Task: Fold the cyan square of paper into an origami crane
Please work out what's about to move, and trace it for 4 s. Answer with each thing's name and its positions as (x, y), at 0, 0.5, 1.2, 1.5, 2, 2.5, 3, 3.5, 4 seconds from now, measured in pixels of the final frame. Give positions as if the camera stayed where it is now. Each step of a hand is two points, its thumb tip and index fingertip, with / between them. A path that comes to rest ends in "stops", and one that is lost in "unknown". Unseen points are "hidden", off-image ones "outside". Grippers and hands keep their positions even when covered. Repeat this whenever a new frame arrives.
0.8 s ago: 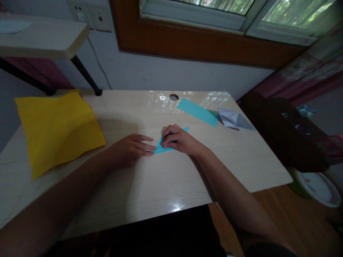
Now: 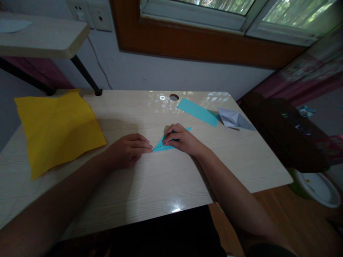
left hand: (143, 153)/(156, 154) (147, 154)/(159, 152) (155, 160)/(167, 154) (158, 162)/(168, 155) stops
right hand: (165, 145)/(164, 144) (174, 140)/(173, 141) (167, 140)/(165, 139) (171, 137)/(170, 135) (167, 134)/(168, 138) stops

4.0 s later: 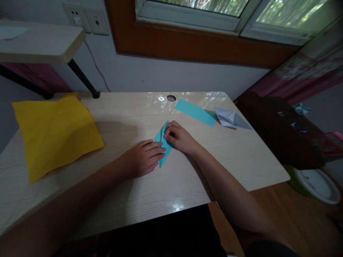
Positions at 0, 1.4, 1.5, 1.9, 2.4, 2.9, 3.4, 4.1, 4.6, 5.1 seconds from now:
folded cyan origami paper: (164, 143) (164, 143) (164, 142) (164, 143) (164, 144) (164, 143) (165, 143) (156, 135) stops
left hand: (157, 163)/(167, 156) (157, 163)/(166, 157) (157, 163)/(166, 158) (158, 163)/(166, 157) (158, 163)/(166, 158) (158, 163)/(167, 157) (158, 164)/(167, 158) (149, 151)/(150, 148) (148, 146)/(149, 143) (144, 143)/(146, 142)
right hand: (165, 136)/(167, 139) (163, 139)/(167, 137) (163, 140)/(167, 138) (164, 139)/(165, 135) (160, 140)/(165, 133) (162, 134)/(166, 130) (165, 127)/(171, 127) (162, 144)/(158, 136) (160, 144)/(156, 136) (159, 143)/(156, 134)

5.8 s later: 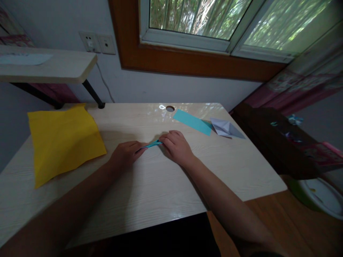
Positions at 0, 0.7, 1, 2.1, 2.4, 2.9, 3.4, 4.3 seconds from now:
left hand: (146, 149)/(147, 146) (146, 146)/(144, 133) (148, 153)/(151, 142) (148, 157)/(151, 156) (146, 155)/(148, 155) (148, 161)/(151, 161) (149, 164)/(155, 163) (153, 159)/(152, 160)
right hand: (161, 144)/(158, 141) (157, 150)/(152, 148) (159, 150)/(155, 150) (163, 152)/(158, 150) (161, 151)/(158, 149) (162, 145)/(164, 145) (163, 142)/(167, 144) (161, 147)/(163, 147)

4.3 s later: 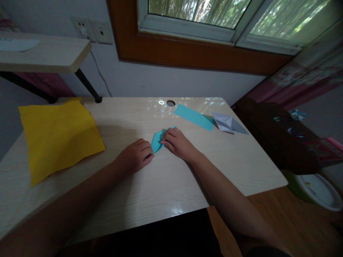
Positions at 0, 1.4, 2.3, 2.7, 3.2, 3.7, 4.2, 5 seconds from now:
left hand: (154, 155)/(152, 156) (146, 163)/(153, 163) (148, 154)/(148, 155) (145, 152)/(145, 154) (143, 154)/(142, 156) (148, 153)/(147, 153) (149, 152)/(148, 153) (151, 150)/(146, 152)
right hand: (161, 143)/(163, 143) (156, 148)/(159, 147) (155, 148)/(158, 147) (154, 147)/(158, 147) stops

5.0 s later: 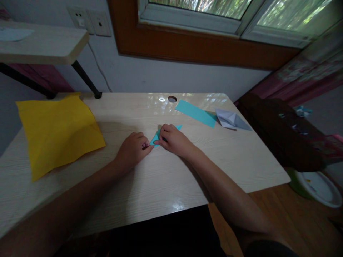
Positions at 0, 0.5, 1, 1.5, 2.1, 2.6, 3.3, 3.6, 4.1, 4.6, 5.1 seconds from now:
folded cyan origami paper: (160, 136) (161, 136) (162, 136) (162, 135) (162, 136) (162, 134) (161, 132) (159, 130) stops
left hand: (152, 146)/(147, 149) (152, 146)/(153, 145) (153, 147)/(156, 145) (154, 147)/(159, 145) (156, 149)/(157, 147) (159, 155)/(160, 145) (156, 154)/(163, 147) (155, 152)/(162, 144) (154, 153)/(162, 147) (152, 154)/(162, 149) (152, 154)/(161, 150)
right hand: (155, 142)/(160, 141) (155, 142)/(160, 141) (165, 140)/(167, 141) (164, 138)/(166, 140) (164, 138)/(166, 137) (163, 135)/(168, 134) (164, 130)/(167, 127) (162, 136)/(162, 135) stops

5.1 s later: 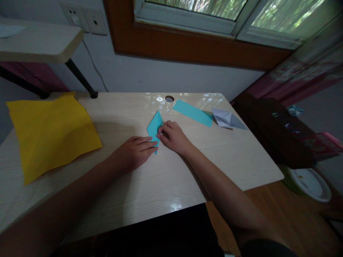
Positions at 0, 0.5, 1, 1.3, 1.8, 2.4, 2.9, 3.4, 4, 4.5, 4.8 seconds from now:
right hand: (159, 135)/(159, 134) (159, 136)/(159, 134) (159, 136)/(159, 134) (159, 136)/(159, 134) (157, 141)/(157, 139) (157, 148)/(156, 142) stops

